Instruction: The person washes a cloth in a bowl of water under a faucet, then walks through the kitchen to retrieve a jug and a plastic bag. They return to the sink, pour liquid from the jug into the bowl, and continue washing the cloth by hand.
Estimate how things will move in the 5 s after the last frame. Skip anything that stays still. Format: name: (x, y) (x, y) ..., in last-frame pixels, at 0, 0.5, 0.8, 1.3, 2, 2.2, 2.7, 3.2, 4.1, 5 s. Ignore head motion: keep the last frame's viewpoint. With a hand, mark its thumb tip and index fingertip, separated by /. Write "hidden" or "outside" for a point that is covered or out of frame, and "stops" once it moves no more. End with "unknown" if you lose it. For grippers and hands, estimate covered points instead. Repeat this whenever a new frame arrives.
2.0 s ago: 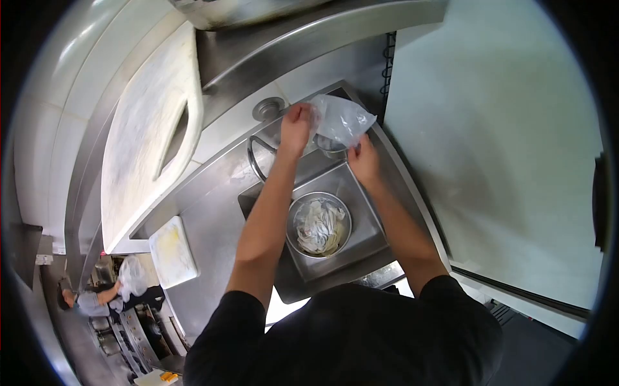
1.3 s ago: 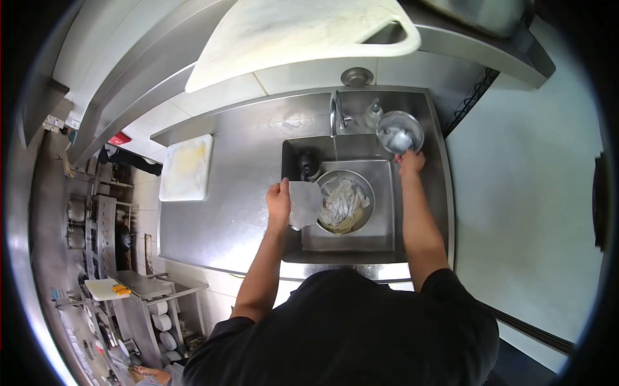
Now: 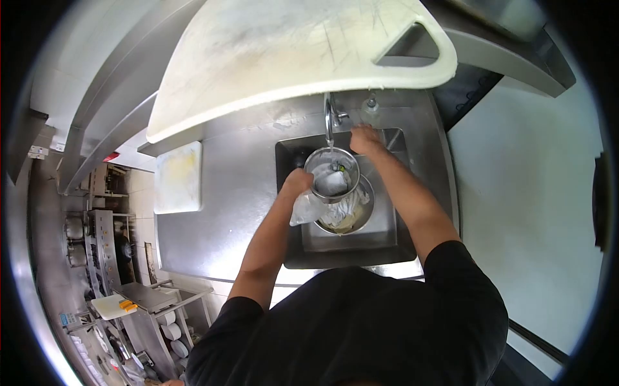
clear plastic bag: (307, 208) (312, 206) (303, 210) (305, 214) (307, 195) (311, 196) (314, 223) (283, 232) (257, 243) (241, 252)
small steel pot: (332, 173) (340, 194) (320, 201) (293, 199) (325, 194) (316, 172) (314, 177) (324, 195) (311, 201) (310, 190)
left hand: (307, 180)/(305, 182) (316, 181)/(314, 180) (310, 181)/(306, 181) (296, 182)/(291, 186) (315, 167)/(311, 167) (302, 164)/(299, 168) (308, 183)/(308, 195) (257, 205)/(264, 213) (230, 225)/(237, 229) (210, 237)/(217, 241)
right hand: (354, 142)/(354, 136) (325, 157)/(320, 158) (329, 159)/(328, 158) (329, 157)/(337, 152) (339, 154)/(340, 149) (343, 156)/(349, 157) (349, 164)/(347, 168) (356, 182)/(352, 185) (351, 185)/(348, 185) (352, 175)/(348, 175)

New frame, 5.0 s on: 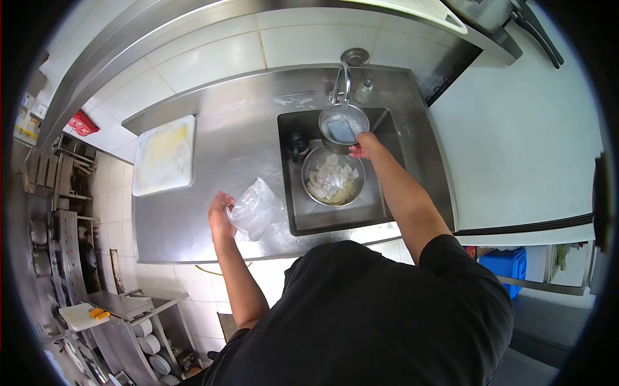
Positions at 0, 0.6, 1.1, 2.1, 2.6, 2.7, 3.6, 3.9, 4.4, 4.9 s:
clear plastic bag: (254, 209) (245, 237) (258, 309) (293, 350) (286, 343) (288, 343) (302, 358) (309, 361) (289, 377) outside
small steel pot: (343, 127) (340, 125) (334, 122) (354, 135) (361, 131) (368, 125) (390, 98) (390, 105) stops
left hand: (219, 193)/(226, 198) (201, 240)/(211, 240) (229, 340)/(237, 335) (288, 368)/(287, 362) (279, 363)/(279, 356) (280, 363)/(280, 355) (291, 379)/(291, 372) (303, 385)/(303, 379) outside outside
right hand: (356, 138)/(351, 139) (355, 135)/(352, 138) (345, 128)/(343, 131) (364, 143)/(359, 145) (369, 144)/(363, 144) (374, 137)/(369, 138) (396, 103)/(386, 107) (355, 157)/(350, 158) (277, 304)/(276, 303) (246, 327)/(250, 322)

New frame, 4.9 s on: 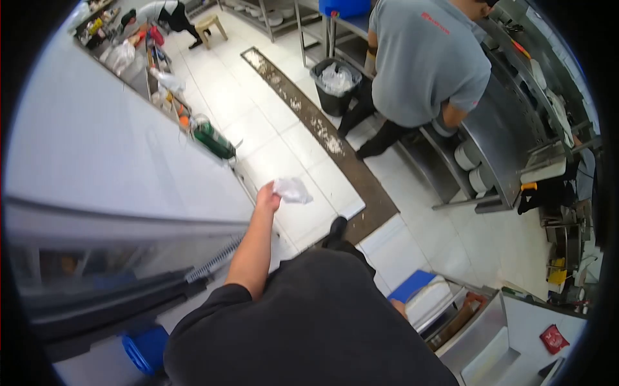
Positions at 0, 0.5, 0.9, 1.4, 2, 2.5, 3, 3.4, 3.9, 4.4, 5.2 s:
clear plastic bag: (292, 191) (304, 99) (331, 59) (340, 67) hidden hidden hidden hidden hidden hidden hidden
left hand: (274, 178)/(279, 177) (286, 87)/(289, 87) (315, 47)/(309, 53) (311, 137)/(307, 141) (372, 213)/(367, 211) (444, 366)/(449, 366) outside outside outside outside outside
right hand: (391, 298)/(388, 302) (424, 179)/(421, 180) (401, 230)/(397, 232) (408, 181)/(408, 182) (371, 331)/(370, 329) outside outside outside outside outside outside

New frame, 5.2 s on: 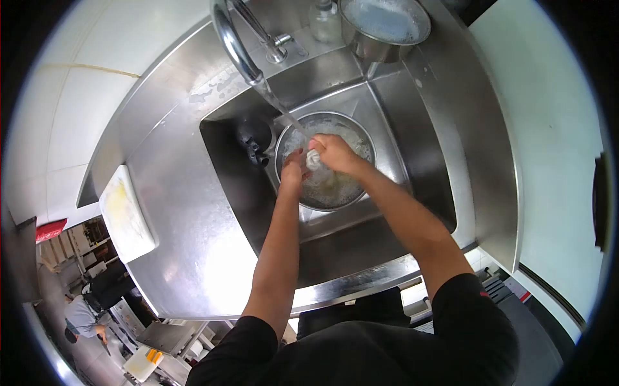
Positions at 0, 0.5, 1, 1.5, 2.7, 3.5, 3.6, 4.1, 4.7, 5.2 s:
white cloth: (314, 159) (321, 158) (297, 146) (303, 134) (309, 153) (314, 153) (313, 154) (319, 155) (312, 157) (324, 154)
left hand: (300, 151)/(304, 150) (314, 163)/(308, 158) (294, 139)/(309, 131) (293, 137)/(309, 131) (300, 147)/(315, 146) (304, 153)/(311, 147) (308, 150)/(316, 146) (313, 161)/(313, 163) (306, 151)/(316, 151) (317, 155)/(323, 153)
right hand: (311, 147)/(311, 144) (321, 164)/(324, 155) (296, 143)/(295, 134) (295, 144)/(305, 134) (301, 149)/(307, 145) (312, 151)/(317, 144) (307, 153)/(313, 145) (337, 142)/(341, 141) (305, 143)/(314, 148) (322, 151)/(328, 147)

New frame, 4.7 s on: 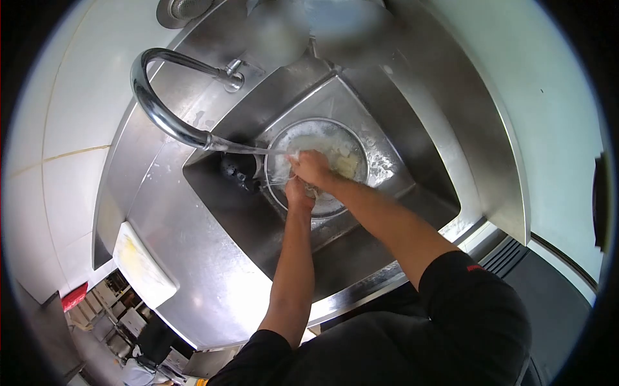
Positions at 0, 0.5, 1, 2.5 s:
white cloth: (301, 169) (312, 160) (309, 164) (305, 164)
left hand: (292, 166)/(303, 162) (306, 164)/(312, 159) (308, 169)/(317, 167) (308, 161)/(314, 158)
right hand: (290, 158)/(300, 160) (309, 159)/(315, 153) (306, 151)/(314, 153) (298, 163)/(303, 159)

